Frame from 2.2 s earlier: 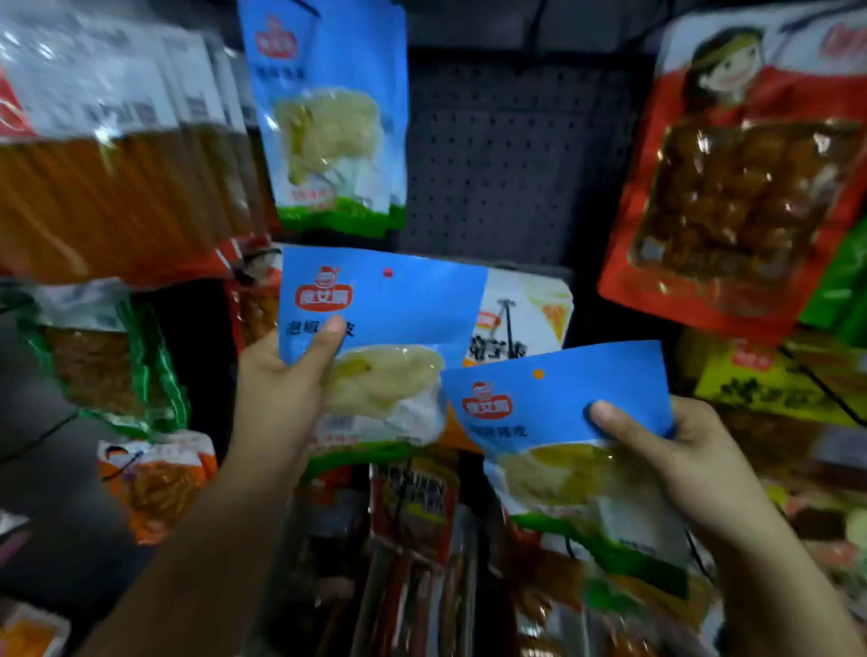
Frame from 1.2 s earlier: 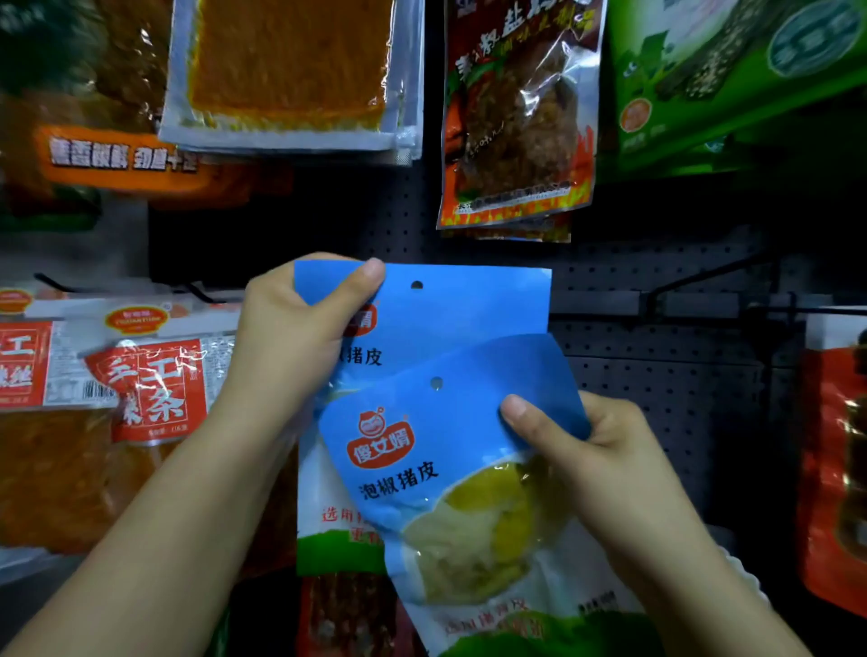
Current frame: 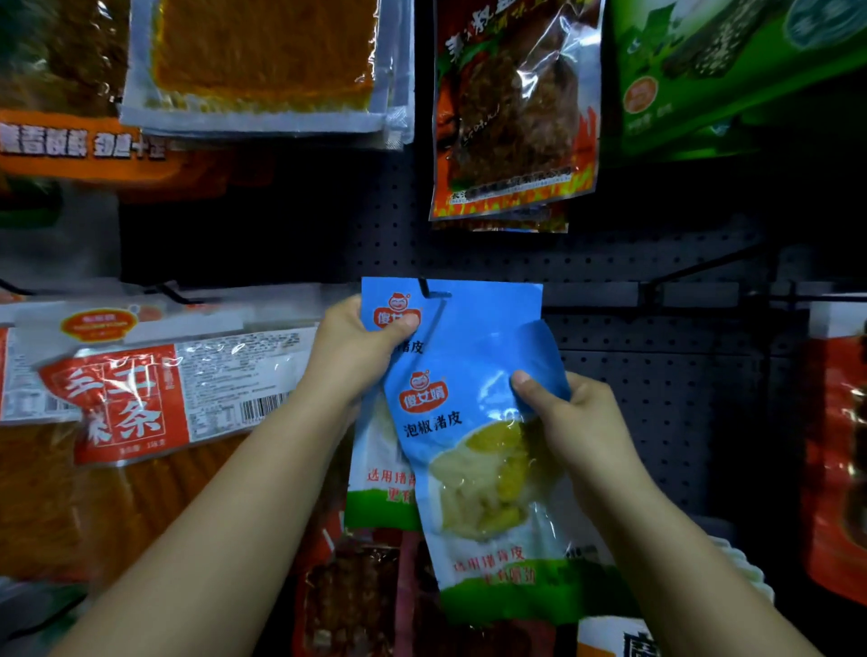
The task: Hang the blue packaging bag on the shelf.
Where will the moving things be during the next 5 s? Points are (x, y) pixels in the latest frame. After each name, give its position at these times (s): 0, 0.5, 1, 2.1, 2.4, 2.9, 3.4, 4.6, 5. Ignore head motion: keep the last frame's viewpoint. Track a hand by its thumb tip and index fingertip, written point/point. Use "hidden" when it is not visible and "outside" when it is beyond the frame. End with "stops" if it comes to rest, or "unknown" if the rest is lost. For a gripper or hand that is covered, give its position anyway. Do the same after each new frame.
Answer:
blue snack bag: (413, 373) (436, 357) (451, 309) hidden hidden hidden hidden hidden hidden
blue snack bag: (494, 467) (505, 442) (497, 476) (426, 449) (431, 461) (461, 405) (462, 396) hidden hidden
left hand: (415, 316)/(410, 307) (427, 315)/(414, 309) (441, 384)/(419, 344) (364, 296)/(367, 292) (374, 318)/(377, 312) (426, 365)/(406, 353) (431, 382)/(408, 364) outside unknown
right hand: (515, 371)/(509, 395) (525, 363)/(522, 379) (531, 377)/(524, 373) (482, 272)/(480, 316) (477, 294)/(476, 335) (494, 288)/(514, 335) (500, 380)/(512, 403) unknown

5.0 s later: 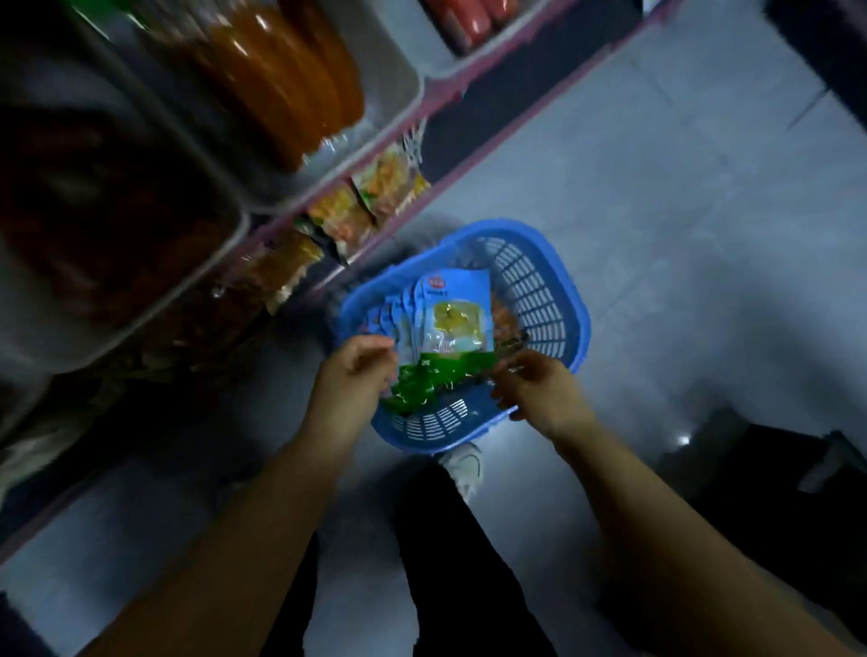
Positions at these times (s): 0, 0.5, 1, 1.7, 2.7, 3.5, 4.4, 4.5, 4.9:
blue snack bag: (417, 332) (416, 343) (421, 322) (318, 244) hidden hidden hidden hidden hidden
blue snack bag: (457, 322) (454, 327) (458, 332) (485, 332) hidden hidden hidden hidden hidden
left hand: (389, 362)/(395, 351) (425, 310)/(432, 302) (437, 309)/(439, 306) (271, 191)/(279, 198) unknown
right hand: (498, 375)/(494, 380) (466, 319)/(483, 305) (455, 316)/(482, 309) (529, 258)/(511, 244) unknown

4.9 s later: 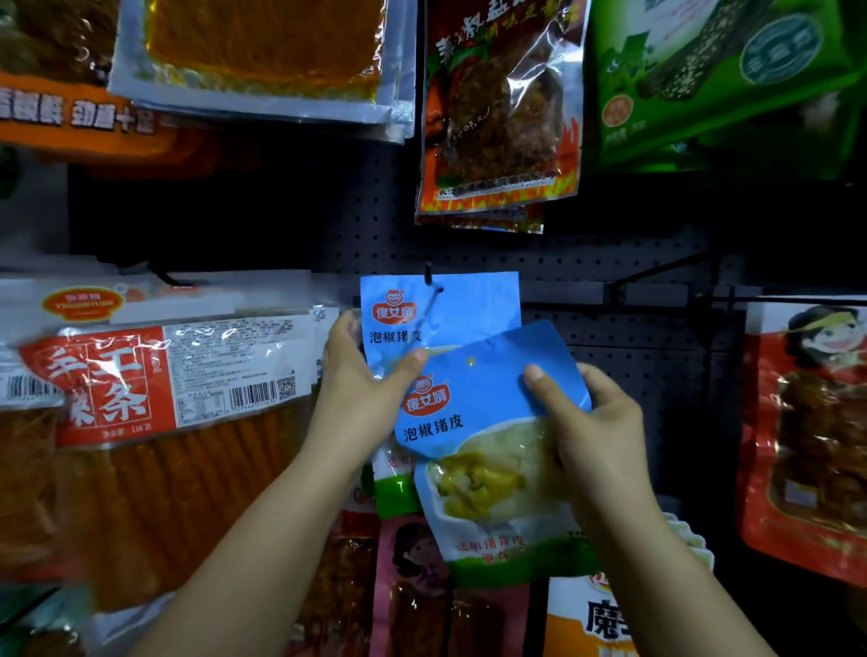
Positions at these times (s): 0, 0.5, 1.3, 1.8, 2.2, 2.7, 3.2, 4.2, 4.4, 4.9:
blue snack bag: (499, 454) (451, 452) (434, 421) (438, 393) (439, 389) (438, 366) stops
left hand: (418, 340)/(372, 305) (400, 331)/(410, 341) (381, 295)/(381, 306) (415, 403)/(400, 393) (414, 409)/(403, 412) (435, 618)/outside outside outside outside outside
right hand: (530, 366)/(530, 375) (517, 319)/(500, 328) (478, 273)/(476, 303) (478, 278)/(493, 308) (490, 401)/(515, 411) (550, 587)/(567, 590) outside unknown

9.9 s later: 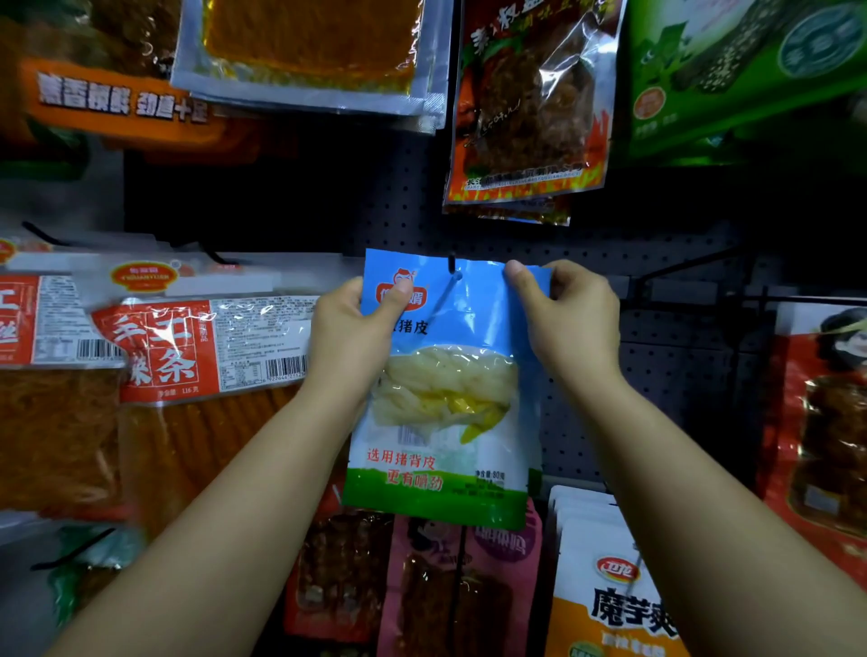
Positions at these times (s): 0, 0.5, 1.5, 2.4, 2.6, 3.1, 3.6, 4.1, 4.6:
blue snack bag: (446, 389) (461, 387) (483, 347) stops
left hand: (411, 275)/(417, 287) (416, 336)/(394, 326) outside outside outside outside outside outside outside
right hand: (517, 254)/(544, 305) (528, 340)/(545, 340) outside unknown

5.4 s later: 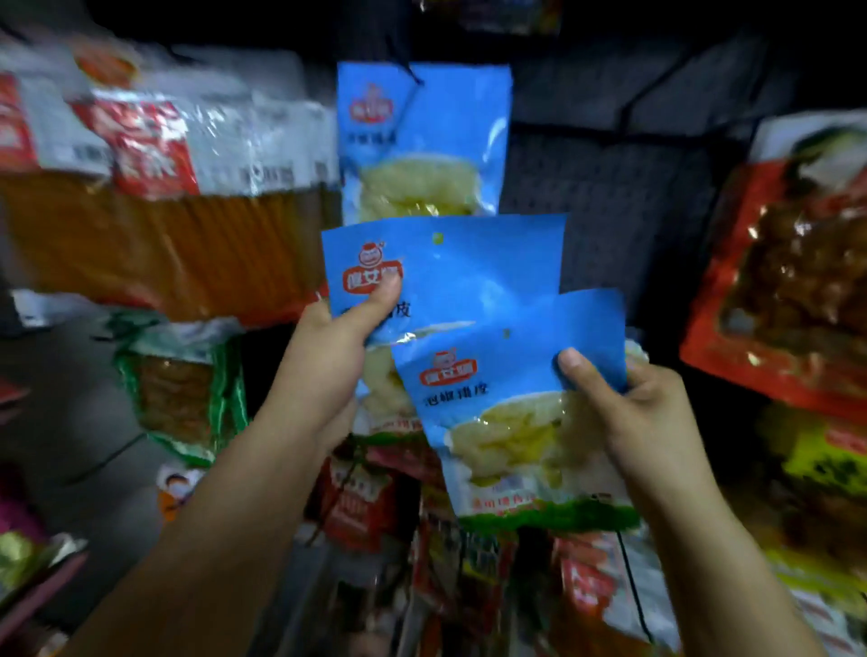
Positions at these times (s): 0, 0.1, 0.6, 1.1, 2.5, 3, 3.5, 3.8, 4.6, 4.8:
blue snack bag: (427, 309) (408, 266) (369, 128) (385, 111) (398, 67) hidden hidden hidden hidden hidden
blue snack bag: (522, 413) (491, 381) (435, 281) (444, 270) (428, 266) (413, 225) (412, 222) (418, 228) (417, 206) (419, 200)
left hand: (402, 280)/(413, 273) (381, 244)/(397, 241) (340, 43)/(335, 60) (368, 20)/(354, 38) (368, 97)/(344, 70) (349, 17)/(323, 33) (348, 10)/(325, 28) (370, 55)/(348, 68) (377, 225)/(334, 178) (381, 229)/(352, 196)
right hand: (560, 355)/(550, 390) (529, 310)/(520, 337) (460, 177)/(474, 227) (483, 166)/(482, 217) (467, 171)/(465, 167) (469, 50)/(437, 83) (463, 39)/(443, 93) (465, 70)/(486, 145) (462, 264)/(479, 263) (464, 264)/(478, 277)

